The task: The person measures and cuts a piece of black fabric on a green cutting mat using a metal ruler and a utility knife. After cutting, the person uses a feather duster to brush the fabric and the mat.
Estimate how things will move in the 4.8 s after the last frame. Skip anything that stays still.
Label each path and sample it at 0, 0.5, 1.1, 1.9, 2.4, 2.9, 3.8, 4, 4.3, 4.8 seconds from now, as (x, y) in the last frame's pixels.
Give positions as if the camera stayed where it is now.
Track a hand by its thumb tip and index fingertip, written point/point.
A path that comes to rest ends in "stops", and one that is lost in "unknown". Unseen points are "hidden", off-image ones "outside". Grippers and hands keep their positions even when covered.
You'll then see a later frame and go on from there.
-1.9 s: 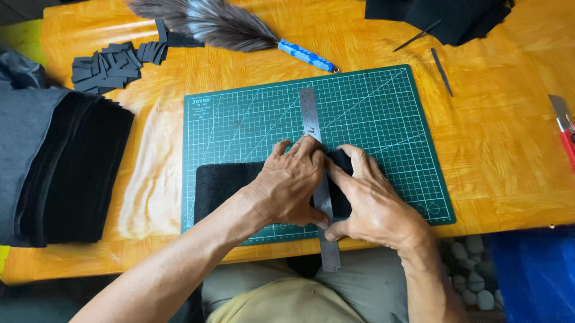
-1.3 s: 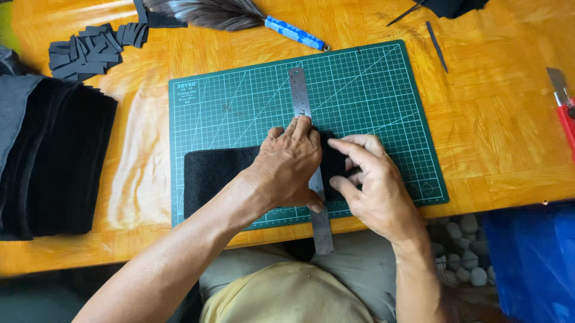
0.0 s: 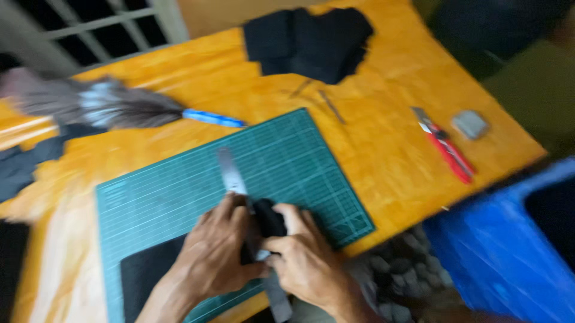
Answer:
red utility knife: (445, 146) (445, 146) (423, 128) (341, 240) (263, 268) (259, 265) (259, 268) (257, 268) (250, 276) (255, 275)
right hand: (267, 259)/(255, 252) (264, 268)/(250, 252) (416, 134)/(416, 122) (333, 221)/(340, 181) (262, 250)/(255, 209) (257, 250)/(252, 210) (252, 255)/(249, 211) stops

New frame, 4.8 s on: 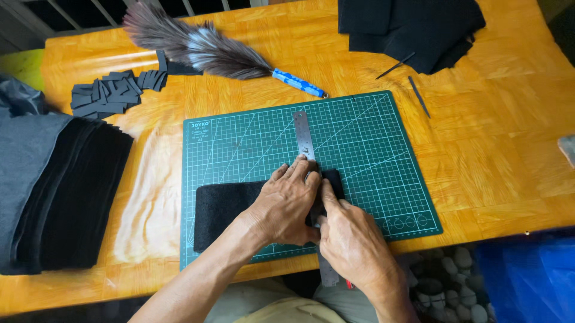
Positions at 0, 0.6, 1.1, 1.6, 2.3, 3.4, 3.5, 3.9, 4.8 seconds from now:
red utility knife: (334, 231) (336, 248) (337, 263) (337, 267) (343, 282) (345, 294) (345, 295) (350, 290) (338, 228)
right hand: (320, 218)/(324, 178) (322, 232)/(326, 190) (323, 244)/(327, 201) (324, 253)/(328, 207) (327, 277)/(332, 227) (334, 298)/(338, 247) (336, 298)/(339, 248) (344, 292)/(341, 248) (323, 216)/(331, 178)

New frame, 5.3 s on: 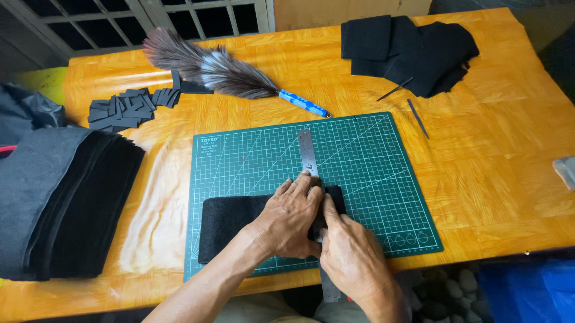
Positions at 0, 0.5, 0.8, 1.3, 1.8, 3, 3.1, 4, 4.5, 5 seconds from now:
red utility knife: (336, 244) (336, 246) (336, 258) (341, 278) (343, 289) (345, 300) (345, 300) (346, 308) (356, 302) (358, 247)
right hand: (323, 230)/(326, 193) (324, 234)/(327, 195) (325, 243)/(328, 202) (327, 266)/(330, 223) (328, 282)/(332, 234) (333, 303)/(338, 253) (333, 303)/(339, 254) (333, 309)/(338, 259) (351, 311)/(347, 263) (349, 251)/(357, 207)

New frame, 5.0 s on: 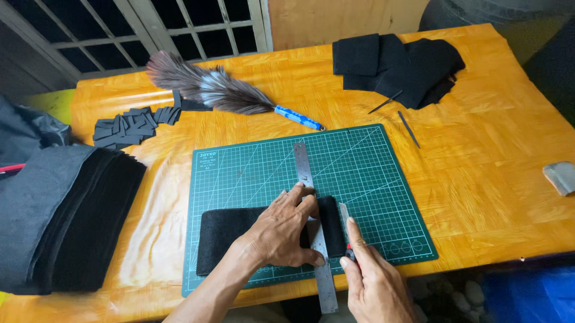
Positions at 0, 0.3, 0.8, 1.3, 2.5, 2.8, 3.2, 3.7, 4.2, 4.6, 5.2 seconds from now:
red utility knife: (352, 256) (335, 245) (327, 250) (324, 250) (328, 276) (328, 285) (330, 297) (329, 318) (346, 311) (334, 231) (329, 294)
left hand: (320, 265)/(314, 216) (320, 264)/(315, 213) (319, 263)/(315, 215) (313, 256)/(314, 215) (317, 263)/(309, 222) (317, 264)/(313, 220) (315, 269)/(309, 230) (316, 269)/(320, 223) (315, 269)/(311, 231) stops
right hand: (344, 260)/(350, 217) (327, 246)/(332, 205) (317, 239)/(323, 204) (316, 243)/(321, 205) (324, 272)/(324, 228) (326, 284)/(326, 237) (325, 301)/(327, 248) (324, 315)/(330, 265) (341, 314)/(357, 261) (328, 239)/(343, 211) (332, 301)/(334, 257)

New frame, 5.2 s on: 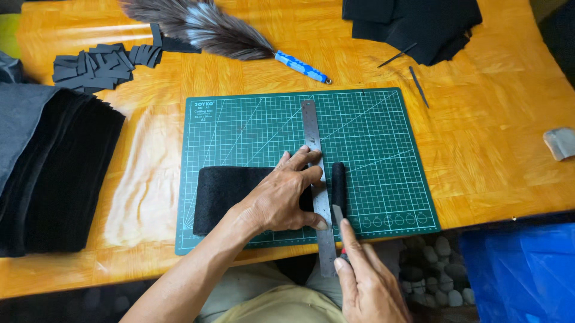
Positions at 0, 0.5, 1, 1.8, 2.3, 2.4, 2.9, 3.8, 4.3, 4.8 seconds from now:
metal ruler: (318, 188) (318, 187) (319, 187) (320, 177) stops
red utility knife: (347, 257) (341, 268) (345, 286) (409, 158) (403, 34) (396, 21) (493, 117) (499, 180) stops
feather duster with blue handle: (222, 31) (222, 31) (222, 31) (222, 31) (222, 31) (222, 31) (222, 31) (222, 30) (281, 81) (339, 198)
narrow folded black fabric strip: (340, 191) (340, 191) (340, 191) (384, 145) (384, 38) (384, 28) hidden hidden hidden hidden
left hand: (321, 231)/(315, 188) (323, 230)/(319, 190) (322, 230)/(321, 188) (318, 247)/(315, 186) (300, 198)/(307, 183) (301, 197)/(308, 182) (312, 232)/(309, 181) (264, 222)/(249, 184) (260, 221)/(238, 181) (332, 225)/(297, 187)
right hand: (339, 261)/(342, 218) (324, 265)/(334, 219) (332, 291)/(340, 238) (395, 164)/(406, 145) (397, 53)/(406, 39) (390, 41)/(401, 27) (502, 114)/(514, 105) (304, 66)/(309, 49) (353, 145)/(342, 110) (435, 251)/(413, 217)

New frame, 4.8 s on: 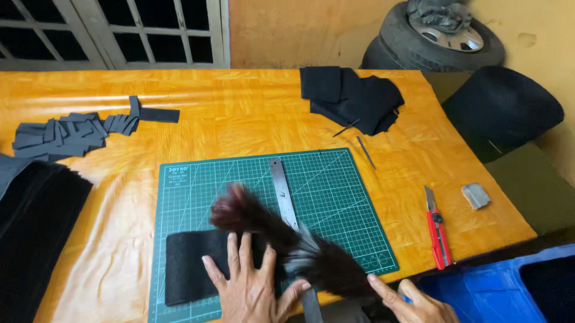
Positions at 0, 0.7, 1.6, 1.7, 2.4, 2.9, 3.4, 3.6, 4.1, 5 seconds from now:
metal ruler: (290, 224) (290, 224) (296, 236) (297, 241) (293, 226) (279, 226) (278, 232) (274, 238) stops
feather duster with blue handle: (310, 254) (315, 176) (367, 172) (302, 197) (325, 238) (367, 241) (375, 189) (328, 208) (252, 268) (302, 187)
folded black fabric piece: (229, 265) (229, 265) (235, 255) (237, 256) (225, 256) (211, 258) (216, 259) (219, 251) (219, 272) (46, 301)
left hand: (307, 282)/(273, 245) (304, 279)/(276, 236) (295, 276)/(257, 232) (294, 276)/(255, 234) (261, 267)/(252, 239) (244, 262)/(247, 227) (250, 270)/(247, 234) (217, 258)/(195, 225) (184, 260)/(175, 258) (7, 292)/outside
right hand: (399, 299)/(377, 268) (378, 248)/(367, 218) (391, 247)/(386, 220) (371, 260)/(356, 232) (406, 303)/(394, 274) (436, 316)/(430, 283) (417, 268)/(414, 245) (386, 279)/(381, 253) (341, 303)/(326, 272) (353, 253)/(347, 224)

